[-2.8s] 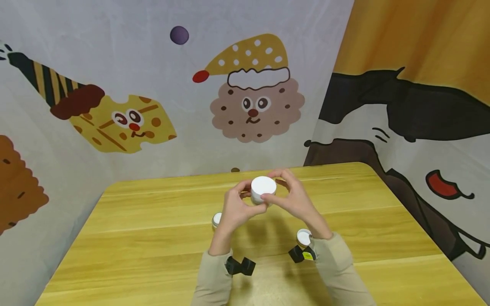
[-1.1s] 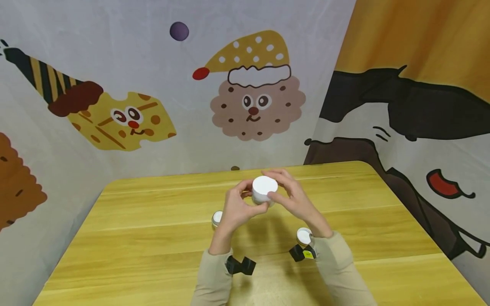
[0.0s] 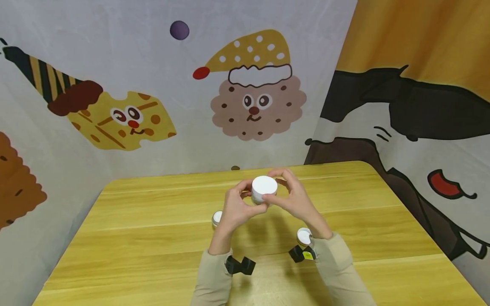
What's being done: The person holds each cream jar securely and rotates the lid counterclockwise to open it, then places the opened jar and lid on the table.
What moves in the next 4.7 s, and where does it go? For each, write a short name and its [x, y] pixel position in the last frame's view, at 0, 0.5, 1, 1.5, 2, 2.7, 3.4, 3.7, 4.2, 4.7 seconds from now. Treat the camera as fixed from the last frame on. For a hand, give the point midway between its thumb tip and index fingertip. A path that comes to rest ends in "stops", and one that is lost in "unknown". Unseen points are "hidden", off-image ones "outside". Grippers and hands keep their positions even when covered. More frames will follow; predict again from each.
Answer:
larger cream jar: [263, 195] [262, 194] [262, 195] [262, 195] [262, 195] [258, 195] [255, 196] [251, 197] [248, 197] [247, 197]
larger white jar lid: [265, 185] [264, 185] [265, 186] [264, 185] [263, 185] [267, 181] [275, 182] [280, 185] [287, 188] [288, 193]
left hand: [265, 194] [265, 193] [266, 194] [265, 194] [265, 194] [260, 195] [256, 197] [253, 198] [249, 199] [248, 199]
right hand: [267, 188] [266, 183] [266, 185] [267, 187] [266, 186] [270, 183] [278, 184] [283, 186] [289, 187] [291, 193]

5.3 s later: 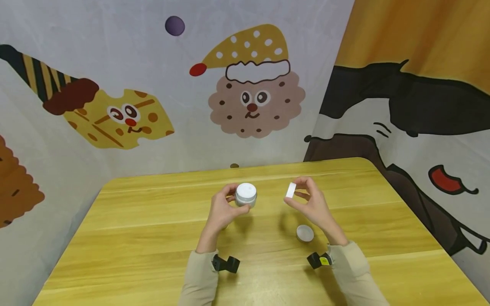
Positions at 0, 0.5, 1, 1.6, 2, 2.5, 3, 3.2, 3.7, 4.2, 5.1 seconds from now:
larger cream jar: [246, 196] [246, 195] [246, 195] [246, 196] [245, 196] [245, 196] [245, 196] [246, 197] [247, 202] [250, 207] [252, 215]
larger white jar lid: [291, 191] [290, 194] [289, 198] [286, 202] [286, 204] [284, 208] [282, 214] stops
right hand: [291, 192] [289, 195] [286, 197] [283, 201] [282, 204] [280, 208] [278, 215] [278, 217] stops

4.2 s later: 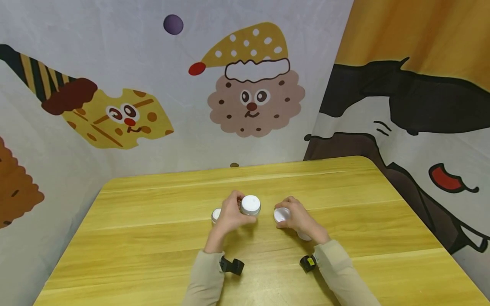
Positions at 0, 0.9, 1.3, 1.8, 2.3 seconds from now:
left hand: [251, 210] [255, 218] stops

